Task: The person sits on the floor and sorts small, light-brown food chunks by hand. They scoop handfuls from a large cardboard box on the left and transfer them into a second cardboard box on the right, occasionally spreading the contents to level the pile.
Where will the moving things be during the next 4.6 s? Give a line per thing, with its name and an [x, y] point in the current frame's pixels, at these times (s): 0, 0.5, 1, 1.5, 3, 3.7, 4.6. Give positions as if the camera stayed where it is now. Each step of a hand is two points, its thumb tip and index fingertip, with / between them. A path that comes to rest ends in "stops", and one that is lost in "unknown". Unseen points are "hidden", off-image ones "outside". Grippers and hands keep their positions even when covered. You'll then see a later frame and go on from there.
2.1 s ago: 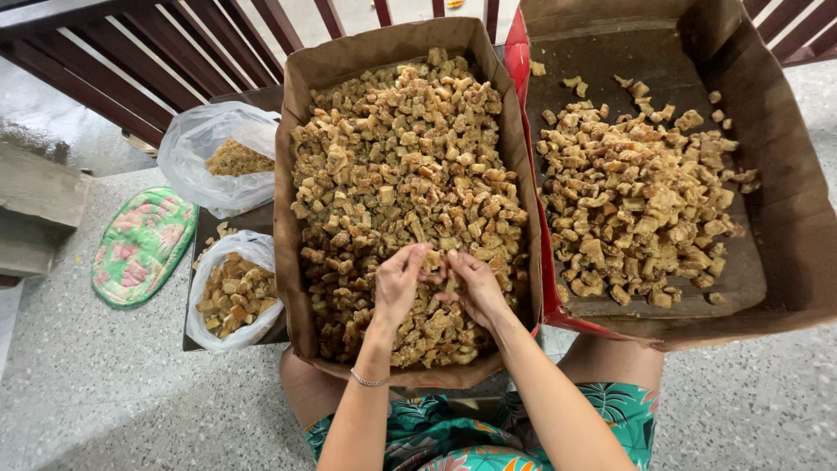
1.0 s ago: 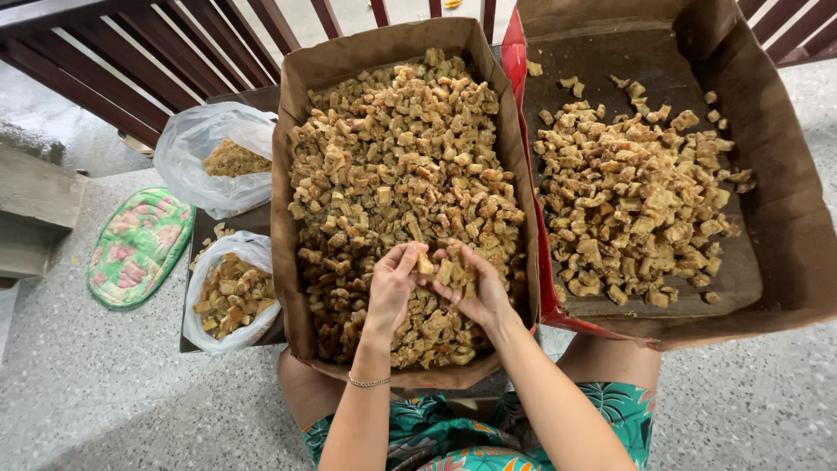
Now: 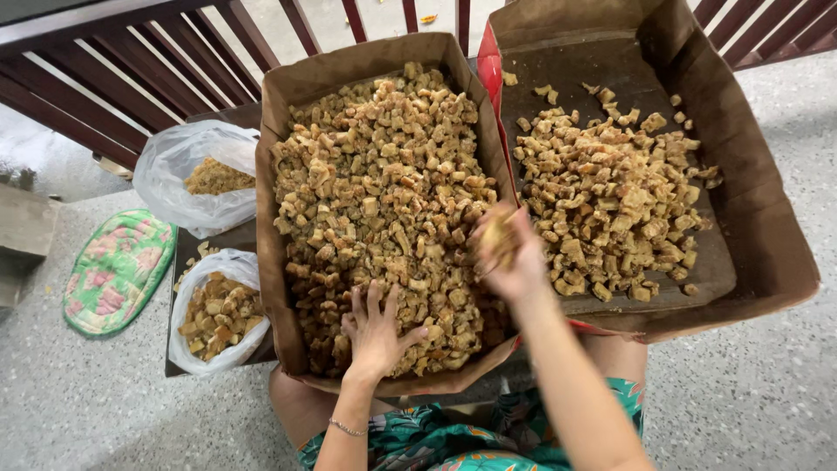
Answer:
handful of light-brown food chunks: hidden hidden hidden [439, 272] [452, 265] stops
left hand: [427, 332]/[393, 287] [401, 313]/[388, 288] [431, 297]/[445, 268] [422, 272]/[433, 235] [431, 279]/[438, 268] [385, 245]/[399, 226] [413, 284]/[419, 255]
right hand: [522, 207]/[498, 213] [630, 138]/[618, 136] [453, 251]/[420, 254] [465, 243]/[425, 248] [478, 237]/[440, 230] [488, 231]/[454, 227] [480, 236]/[446, 226]

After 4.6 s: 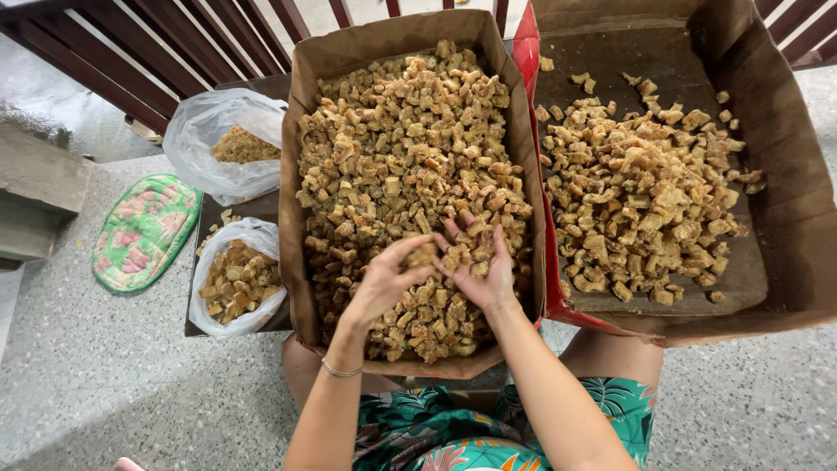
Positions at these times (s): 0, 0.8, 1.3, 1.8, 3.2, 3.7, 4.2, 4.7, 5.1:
left hand: [429, 270]/[436, 241] [471, 265]/[484, 249] [444, 236]/[452, 237] [453, 236]/[449, 225] [419, 309]/[416, 280] [452, 254]/[465, 243] [457, 238]/[470, 226] [429, 247]/[436, 242] [433, 305]/[431, 281]
right hand: [499, 226]/[465, 214] [496, 227]/[462, 219] [475, 235]/[455, 227] [464, 240]/[455, 233] [510, 222]/[483, 210] [499, 227]/[459, 218] [492, 227]/[462, 222] [509, 221]/[485, 214] [513, 223]/[492, 213]

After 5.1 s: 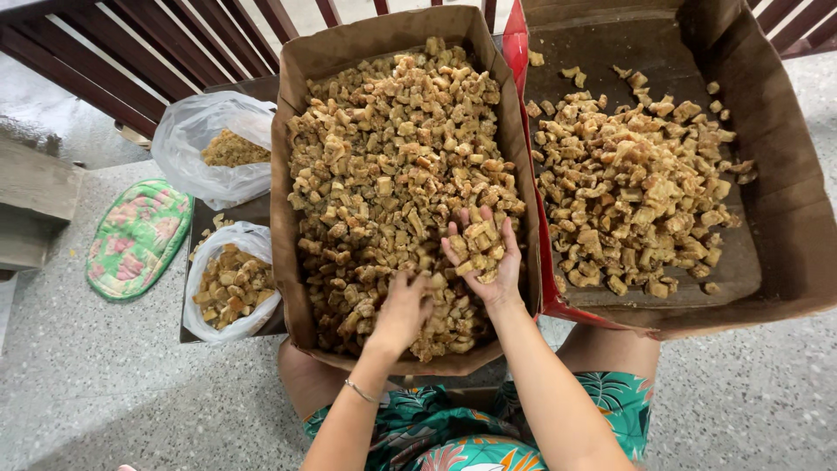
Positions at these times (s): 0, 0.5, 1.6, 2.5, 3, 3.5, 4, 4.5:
pile of light-brown food chunks: [629, 191] [629, 191] [557, 170] [497, 187] [504, 187] [504, 169] [522, 166] [624, 161]
left hand: [429, 302]/[426, 279] [449, 241]/[455, 232] [548, 222]/[516, 175] [496, 199]/[474, 139] [457, 134]/[437, 79] [458, 229]/[466, 221] [514, 319]/[503, 299] [448, 225]/[434, 198]
right hand: [508, 219]/[486, 209] [498, 221]/[467, 210] [585, 153]/[591, 134] [496, 186]/[507, 143] [491, 135]/[485, 96] [505, 227]/[509, 205] [523, 332]/[519, 276] [537, 250]/[538, 238]

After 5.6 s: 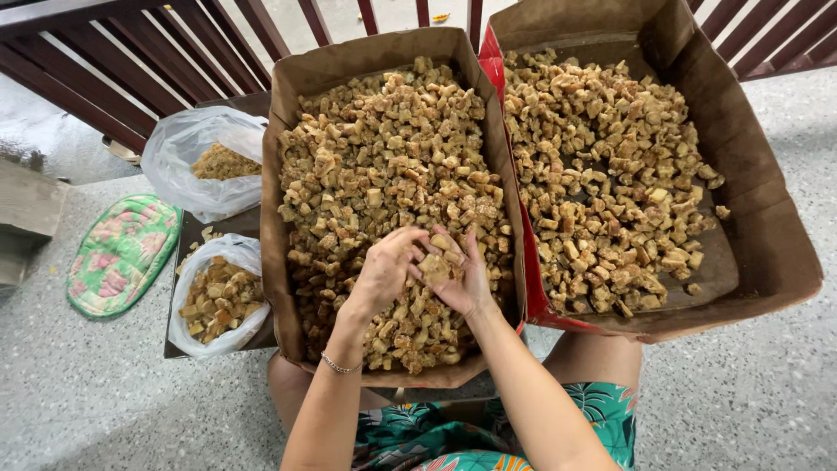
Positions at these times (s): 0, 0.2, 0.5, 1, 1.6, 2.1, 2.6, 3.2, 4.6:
handful of light-brown food chunks: [439, 263] [438, 263] [440, 262] [453, 249] [454, 252] [439, 265] [442, 265] [441, 268] [448, 265]
left hand: [409, 251]/[429, 235] [405, 254]/[434, 227] [407, 245]/[408, 222] [390, 261]/[396, 241] [403, 294]/[400, 272] [428, 278]/[432, 248] [401, 256]/[406, 236] [390, 244]/[411, 254] [415, 277]/[415, 264]
right hand: [477, 230]/[434, 225] [482, 231]/[435, 226] [481, 230]/[433, 225] [480, 229]/[450, 218] [477, 230]/[451, 223] [466, 235]/[434, 231] [462, 238]/[434, 233] [462, 237]/[434, 233] [475, 235]/[438, 227]

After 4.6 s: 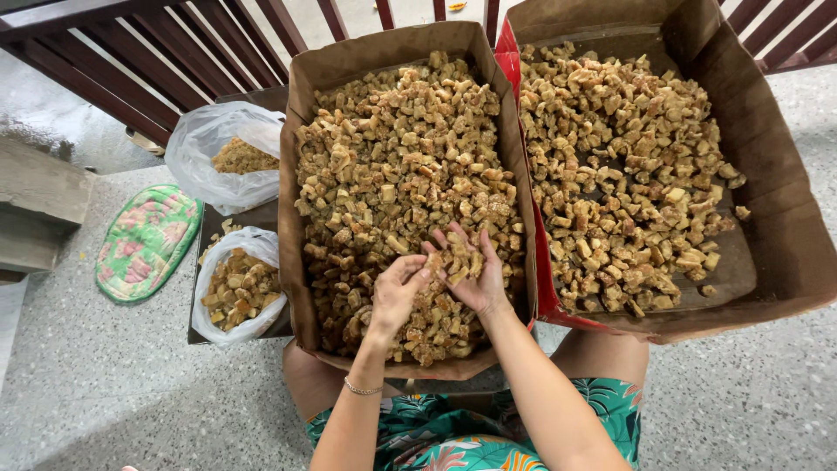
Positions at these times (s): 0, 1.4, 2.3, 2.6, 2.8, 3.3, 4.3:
handful of light-brown food chunks: [459, 260] [459, 259] [471, 246] [466, 248] [458, 254] stops
left hand: [426, 272]/[426, 259] [437, 258]/[455, 229] [444, 309]/[444, 295] [412, 289]/[418, 271] [410, 272]/[430, 253] [436, 237]/[454, 240] [434, 230]/[437, 240]
right hand: [487, 230]/[450, 222] [480, 228]/[450, 225] [497, 225]/[475, 211] [493, 225]/[468, 212] [484, 227]/[452, 218] stops

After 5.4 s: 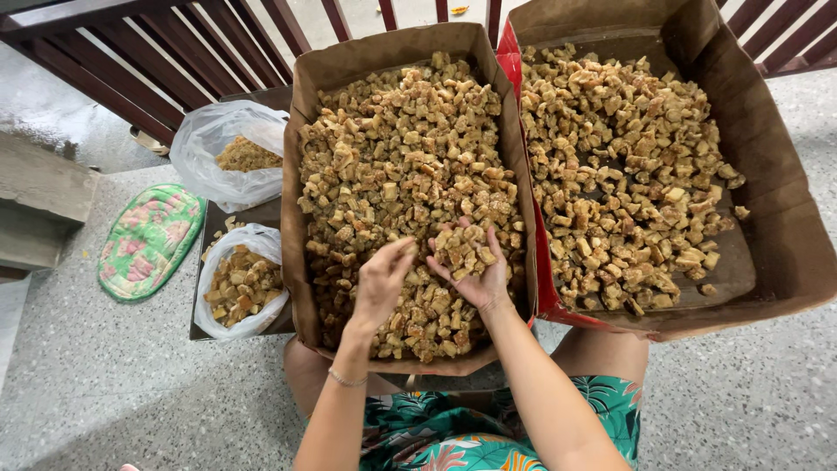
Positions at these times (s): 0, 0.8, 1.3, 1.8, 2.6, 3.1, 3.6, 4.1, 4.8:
handful of light-brown food chunks: [464, 251] [557, 213] hidden hidden hidden hidden hidden hidden hidden
left hand: [412, 258]/[412, 242] [414, 288]/[415, 270] [504, 304]/[502, 259] [461, 304]/[450, 273] [428, 271]/[456, 230] [423, 254]/[416, 220] [439, 298]/[426, 265] [430, 302]/[433, 274] [436, 240]/[456, 231]
right hand: [492, 228]/[462, 219] [584, 187]/[566, 186] [641, 170]/[646, 163] [500, 222]/[489, 216] [487, 227]/[447, 223] [504, 224]/[467, 216] [504, 228]/[473, 219] [504, 228]/[473, 218] [491, 228]/[457, 226]

